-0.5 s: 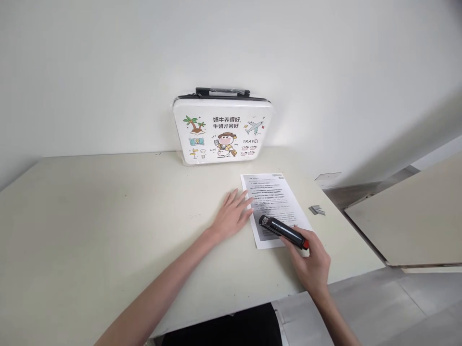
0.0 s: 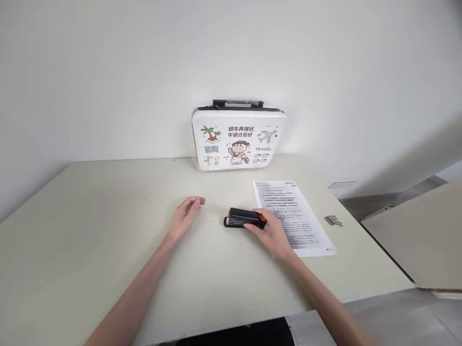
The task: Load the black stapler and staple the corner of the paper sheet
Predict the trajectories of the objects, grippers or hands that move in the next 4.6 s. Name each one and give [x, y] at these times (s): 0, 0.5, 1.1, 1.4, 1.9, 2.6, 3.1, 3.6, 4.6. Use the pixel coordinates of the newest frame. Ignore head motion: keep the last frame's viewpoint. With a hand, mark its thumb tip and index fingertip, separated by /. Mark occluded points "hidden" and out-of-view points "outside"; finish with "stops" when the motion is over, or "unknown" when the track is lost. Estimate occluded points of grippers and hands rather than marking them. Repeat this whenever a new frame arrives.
black stapler with orange button: [245, 219] [227, 214] [227, 214] [227, 214] [225, 218] [228, 216] [234, 212] [219, 197] [206, 186]
left hand: [200, 200]/[205, 202] [192, 197]/[197, 201] [188, 195]/[195, 200] [189, 195]/[196, 200] [187, 197]/[203, 202] [196, 203]/[203, 203] [212, 216]/[217, 206] [193, 205]/[196, 203] [194, 202]/[204, 202]
right hand: [248, 223]/[251, 216] [239, 212]/[234, 210] [244, 208]/[237, 207] [232, 219]/[233, 212] [241, 223]/[229, 220] [245, 222]/[232, 221] [246, 219]/[238, 213] [221, 201]/[224, 196] [201, 219]/[199, 217]

